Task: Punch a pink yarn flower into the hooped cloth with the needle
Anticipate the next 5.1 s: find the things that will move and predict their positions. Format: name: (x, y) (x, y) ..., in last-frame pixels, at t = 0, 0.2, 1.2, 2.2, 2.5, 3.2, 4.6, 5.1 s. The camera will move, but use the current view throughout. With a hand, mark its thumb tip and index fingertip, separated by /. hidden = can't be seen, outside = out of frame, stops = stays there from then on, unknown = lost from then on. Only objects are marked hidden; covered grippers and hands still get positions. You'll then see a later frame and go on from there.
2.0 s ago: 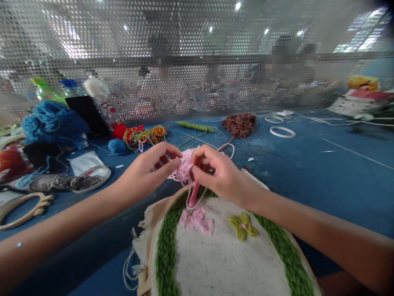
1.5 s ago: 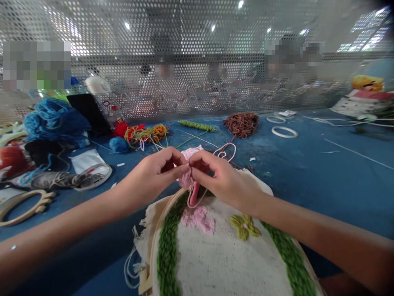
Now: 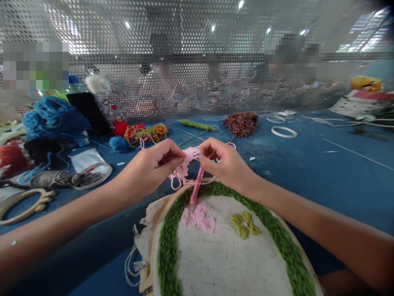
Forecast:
left hand: (186, 161)/(183, 161) (178, 152)/(173, 154) (180, 158)/(178, 161) (176, 154)/(175, 153) (189, 174)/(188, 166) (179, 162)/(173, 162) (190, 169)/(183, 175) (176, 151)/(165, 168)
right hand: (199, 161)/(202, 160) (205, 155)/(208, 156) (193, 160)/(193, 159) (190, 165)/(187, 165) (191, 165)/(185, 158) (209, 155)/(203, 153) (189, 176)/(191, 175) (190, 178)/(196, 178)

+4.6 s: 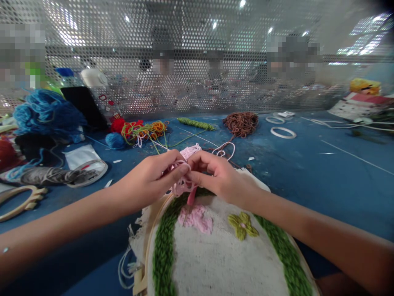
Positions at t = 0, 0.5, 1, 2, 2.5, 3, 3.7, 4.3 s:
tangled pink yarn: (184, 169) (182, 168) (186, 164) (189, 165) (186, 165) (175, 159) (184, 163) (192, 171)
left hand: (189, 168)/(181, 174) (174, 150)/(163, 167) (159, 132)/(161, 131) (186, 162)/(177, 176) (185, 158)/(175, 172) (165, 135)/(160, 152) (170, 141)/(165, 153) (199, 182)/(191, 174)
right hand: (187, 176)/(189, 174) (188, 177)/(195, 178) (205, 154)/(211, 155) (198, 161)/(199, 157) (188, 180)/(192, 175) (197, 163)/(200, 159) (194, 161)/(202, 165) (192, 171)/(191, 170)

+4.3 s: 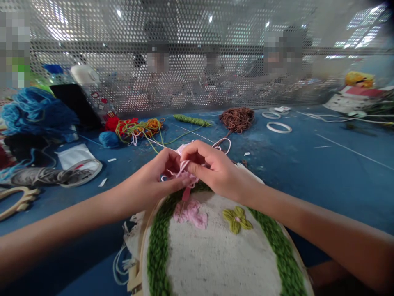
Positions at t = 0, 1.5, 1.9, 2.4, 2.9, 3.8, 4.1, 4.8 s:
tangled pink yarn: (184, 167) (179, 149) (180, 146) (173, 148) stops
pink punch needle: (187, 192) (187, 192) (187, 192) (187, 192) (180, 179) (184, 178) (193, 184) (212, 159)
embroidery hoop with cloth: (218, 247) (218, 247) (218, 247) (218, 247) (218, 247) (220, 259) (231, 261) (210, 221)
left hand: (191, 178)/(184, 170) (159, 149)/(159, 145) (140, 137)/(139, 133) (176, 171)/(169, 177) (184, 175)/(179, 188) (159, 223)/(149, 218) (171, 237)/(162, 223) (172, 186)/(166, 170)
right hand: (184, 167)/(183, 166) (206, 139)/(211, 137) (236, 118)/(235, 119) (212, 136)/(213, 148) (180, 175)/(194, 201) (174, 183)/(181, 194) (180, 193)/(188, 197) (203, 155)/(206, 168)

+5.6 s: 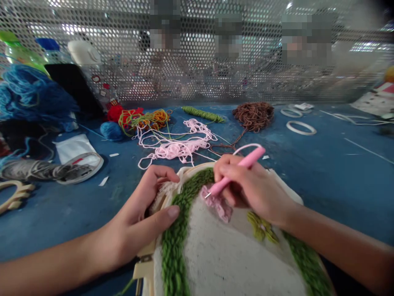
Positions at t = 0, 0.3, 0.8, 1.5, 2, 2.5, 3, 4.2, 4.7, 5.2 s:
pink punch needle: (236, 172) (242, 165) (255, 161) (261, 165) (247, 173) (255, 151) (251, 208) (259, 171) (263, 170) (247, 220)
embroidery hoop with cloth: (237, 246) (237, 247) (238, 248) (240, 247) (243, 248) (237, 227) (166, 269) (177, 239) (171, 247) (167, 247)
left hand: (180, 199)/(175, 182) (183, 199)/(178, 184) (180, 205)/(178, 185) (183, 209)/(181, 190) (186, 228)/(188, 183) (181, 178)/(184, 171) (177, 161)/(182, 150) (163, 174)/(166, 158) (161, 172)/(163, 157) (159, 173)/(162, 155)
right hand: (217, 171)/(220, 186) (226, 161)/(228, 177) (234, 161)/(230, 173) (239, 165)/(238, 179) (222, 177)/(229, 195) (234, 148)/(236, 167) (215, 212)/(222, 225) (229, 174)/(235, 190) (234, 169)/(238, 190) (212, 201)/(218, 211)

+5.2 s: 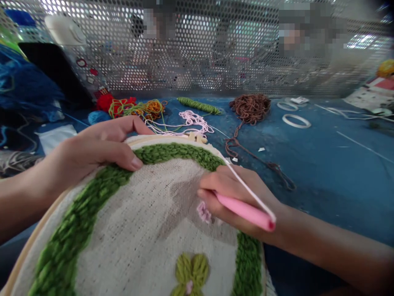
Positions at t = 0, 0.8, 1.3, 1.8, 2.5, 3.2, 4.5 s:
pink punch needle: (241, 210) (258, 156) (257, 170) (240, 196) (237, 205) (244, 173) (258, 164)
embroidery hoop with cloth: (157, 238) (157, 245) (155, 244) (154, 244) (160, 247) stops
left hand: (149, 161)/(152, 143) (150, 161)/(151, 144) (151, 162)/(151, 145) (149, 168)/(151, 145) (153, 169)/(155, 149) stops
right hand: (206, 190)/(212, 200) (224, 156)/(226, 175) (221, 161)/(224, 177) (204, 180)/(207, 187) (200, 193)/(203, 198) (209, 175)/(210, 187) (225, 165)/(234, 188)

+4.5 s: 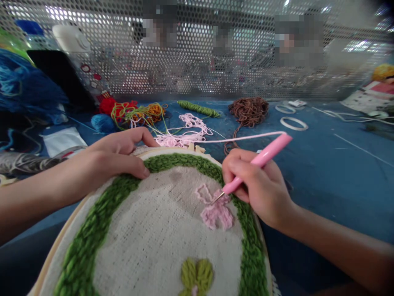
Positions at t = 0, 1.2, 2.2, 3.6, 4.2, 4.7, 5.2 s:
pink punch needle: (255, 165) (283, 191) (276, 165) (258, 173) (241, 212) (260, 170) (269, 167)
embroidery hoop with cloth: (164, 242) (159, 252) stops
left hand: (156, 170)/(158, 152) (139, 168)/(145, 141) (149, 169)/(151, 148) (150, 170)/(153, 150) (150, 170)/(155, 148) (153, 171)/(155, 151) (153, 173)/(155, 150)
right hand: (224, 166)/(232, 188) (231, 189)/(237, 213) (244, 152)/(248, 181) (224, 171)/(224, 189) (198, 213)/(200, 212) (226, 167)/(226, 183) (234, 159)/(233, 178)

